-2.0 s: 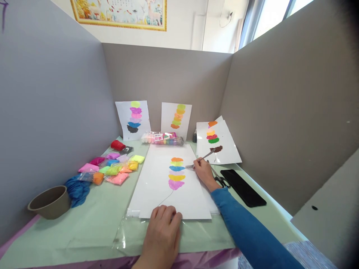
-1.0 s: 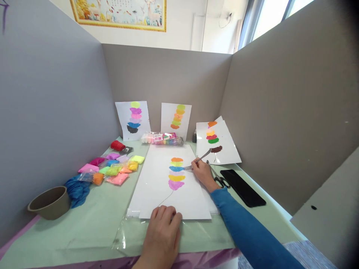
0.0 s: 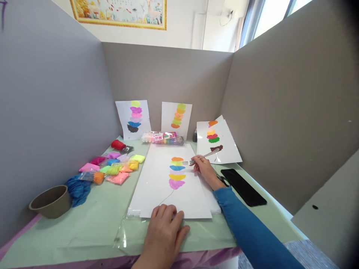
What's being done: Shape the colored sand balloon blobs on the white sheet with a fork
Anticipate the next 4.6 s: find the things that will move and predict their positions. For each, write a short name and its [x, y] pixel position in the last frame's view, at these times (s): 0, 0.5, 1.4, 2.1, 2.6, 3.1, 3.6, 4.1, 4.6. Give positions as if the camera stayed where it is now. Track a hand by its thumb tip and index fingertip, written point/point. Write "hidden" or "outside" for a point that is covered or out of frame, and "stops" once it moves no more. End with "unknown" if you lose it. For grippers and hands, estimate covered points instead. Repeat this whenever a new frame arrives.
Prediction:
left hand: [183, 223]/[185, 218] [184, 225]/[185, 221] [181, 213]/[183, 215] [182, 215]/[185, 212] stops
right hand: [195, 157]/[193, 160] [194, 164]/[195, 163] [192, 163]/[194, 167] [195, 164]/[195, 168] stops

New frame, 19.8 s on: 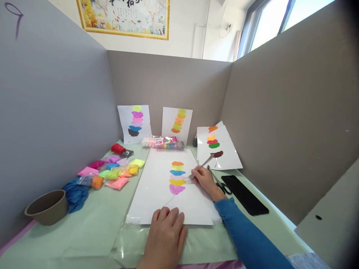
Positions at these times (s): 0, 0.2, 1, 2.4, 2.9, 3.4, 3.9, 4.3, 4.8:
metal fork: [201, 167] [199, 168] [201, 168] [206, 163] [202, 165] [196, 163] [169, 163] [167, 150] [162, 159]
left hand: [182, 224]/[187, 219] [182, 224]/[187, 218] [182, 224]/[186, 218] [182, 226]/[182, 226] [182, 225]/[181, 225] [173, 215]/[175, 207] [177, 171]/[179, 170] [169, 157]/[168, 162] [169, 169]/[167, 166]
right hand: [192, 170]/[195, 174] [191, 172]/[194, 176] [193, 168]/[196, 172] [199, 166]/[197, 168] [195, 172]/[195, 171] [188, 171]/[186, 173] [173, 175]/[174, 183] [189, 167]/[189, 174] [188, 172]/[188, 179]

